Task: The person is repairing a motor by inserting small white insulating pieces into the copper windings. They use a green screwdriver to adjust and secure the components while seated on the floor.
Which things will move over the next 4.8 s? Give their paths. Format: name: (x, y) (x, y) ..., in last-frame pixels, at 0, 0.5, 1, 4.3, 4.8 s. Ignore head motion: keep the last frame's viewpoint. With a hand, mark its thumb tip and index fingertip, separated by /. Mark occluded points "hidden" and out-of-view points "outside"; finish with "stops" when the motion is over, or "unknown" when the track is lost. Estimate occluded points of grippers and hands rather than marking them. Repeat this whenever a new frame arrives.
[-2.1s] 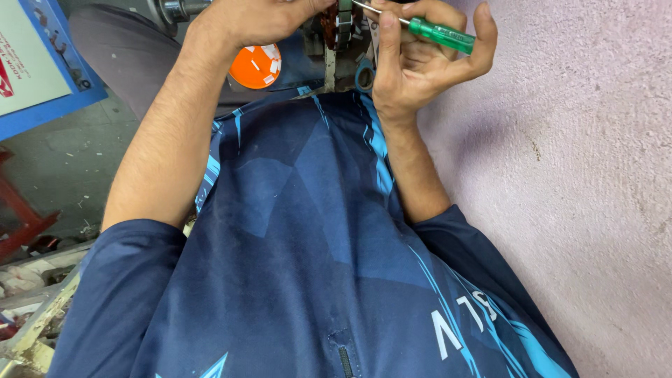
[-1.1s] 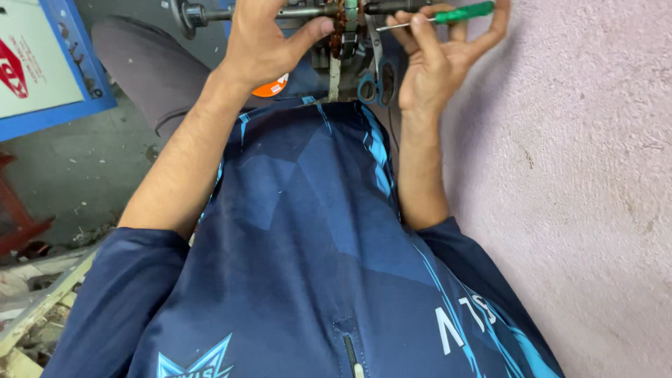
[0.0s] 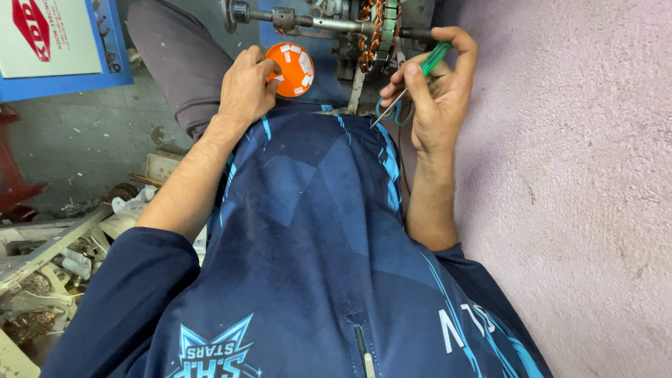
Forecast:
green-handled screwdriver: (418, 76) (370, 105) (385, 106) (426, 69) (424, 70)
motor stator with copper windings: (380, 29) (380, 29) (380, 29) hidden (378, 48)
small white insulating piece: hidden hidden (346, 86) (392, 49) (391, 51)
left hand: (278, 82)/(276, 71) (285, 85)/(281, 78) (343, 84)/(337, 76) unknown
right hand: (410, 63)/(438, 36) (352, 99)/(351, 95) (351, 90)/(356, 81) (397, 55)/(401, 46) (395, 55)/(400, 49)

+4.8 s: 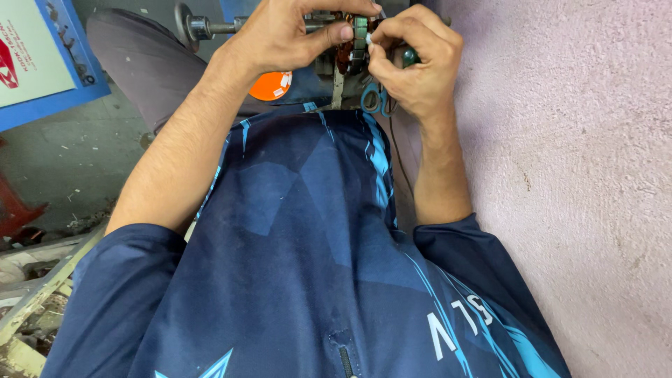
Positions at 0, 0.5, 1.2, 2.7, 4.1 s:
green-handled screwdriver: (407, 57) (420, 23) (416, 16) (440, 34) (396, 22)
left hand: (353, 32)/(372, 6) (348, 28)/(344, 18) (345, 49)/(332, 24) unknown
right hand: (374, 42)/(379, 35) (372, 34)/(380, 24) (366, 33)/(372, 22) (437, 31)/(480, 11) (366, 37)/(376, 25)

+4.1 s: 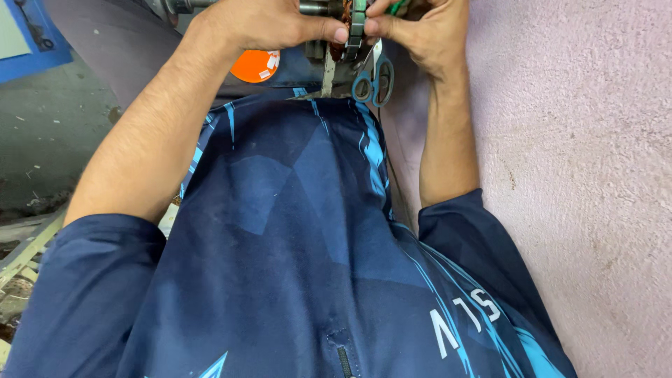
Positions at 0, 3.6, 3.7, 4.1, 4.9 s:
green-handled screwdriver: (397, 7) (425, 28) (425, 30) (408, 12) (403, 5)
motor stator with copper windings: (353, 23) (348, 25) (352, 27) (349, 21) outside
left hand: (345, 41)/(332, 17) (339, 35)/(341, 1) (340, 42)/outside (338, 37)/(336, 0) (342, 28)/outside
right hand: (365, 22)/(376, 10) (400, 23)/(459, 4) (384, 23)/(403, 9) (360, 19)/(373, 15) outside

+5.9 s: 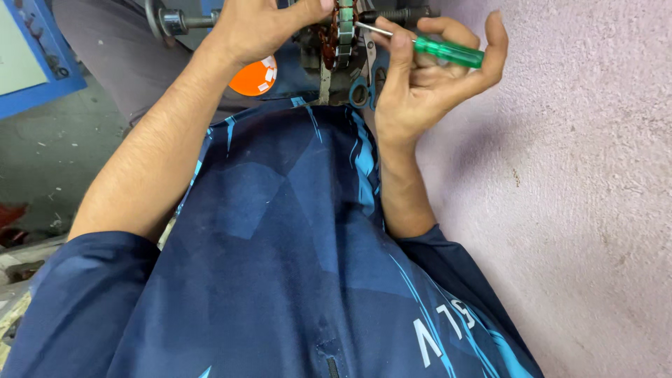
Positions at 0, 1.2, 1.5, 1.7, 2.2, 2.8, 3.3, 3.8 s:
green-handled screwdriver: (420, 44) (403, 50) (423, 46) (416, 15) (452, 41) (415, 66) (412, 66) (332, 108)
right hand: (400, 33)/(485, 22) (386, 41)/(441, 52) (404, 31)/(463, 44) (397, 8)/outside (440, 29)/(503, 39) (406, 47)/(450, 36) (406, 46)/(444, 35) (295, 100)/(296, 85)

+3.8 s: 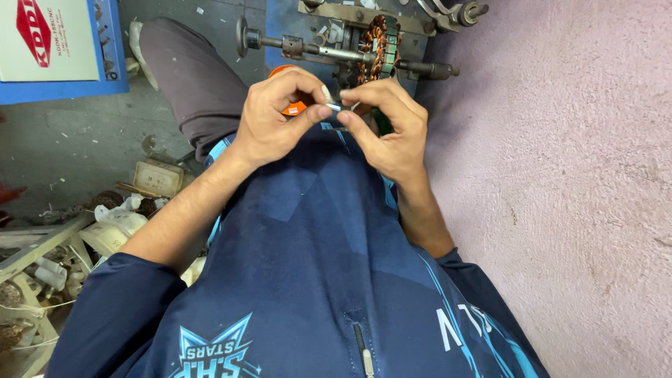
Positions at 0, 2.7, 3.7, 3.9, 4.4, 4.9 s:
green-handled screwdriver: (378, 118) (400, 94) (423, 57) (427, 49) (419, 98) (443, 93)
motor stator with copper windings: (381, 53) hidden (378, 68) (383, 67) (375, 61) (378, 75)
small white insulating piece: (333, 107) (391, 71) (390, 74) hidden hidden hidden
right hand: (349, 109)/(353, 96) (391, 79)/(396, 73) (392, 71)/(399, 60) (387, 71)/(406, 57) (438, 89)/(453, 75) (428, 90)/(489, 79)

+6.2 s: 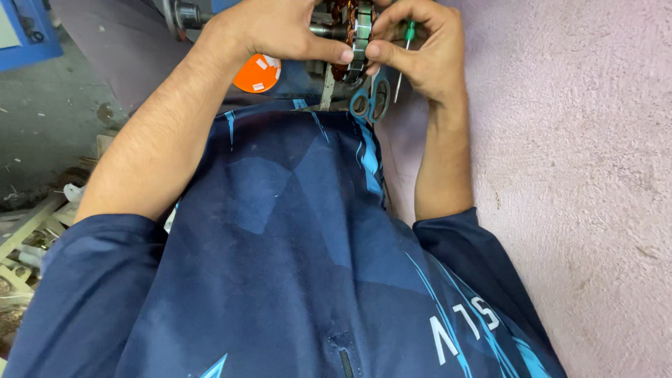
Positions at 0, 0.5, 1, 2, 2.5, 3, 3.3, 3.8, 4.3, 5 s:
green-handled screwdriver: (408, 40) (437, 40) (434, 74) (441, 73) (458, 66) (476, 59) (437, 81) (424, 85) (405, 95) (373, 111)
motor stator with copper windings: (357, 40) (354, 37) (362, 42) (367, 48) (370, 50) (376, 42) (368, 31) stops
small white insulating piece: hidden hidden hidden hidden hidden hidden hidden hidden (311, 106) (338, 100)
left hand: (346, 62)/(356, 12) (339, 52)/(340, 9) (348, 41)/(342, 22) unknown
right hand: (366, 45)/(378, 29) (409, 43)/(431, 12) (416, 67)/(505, 71) (424, 61)/(480, 70) unknown

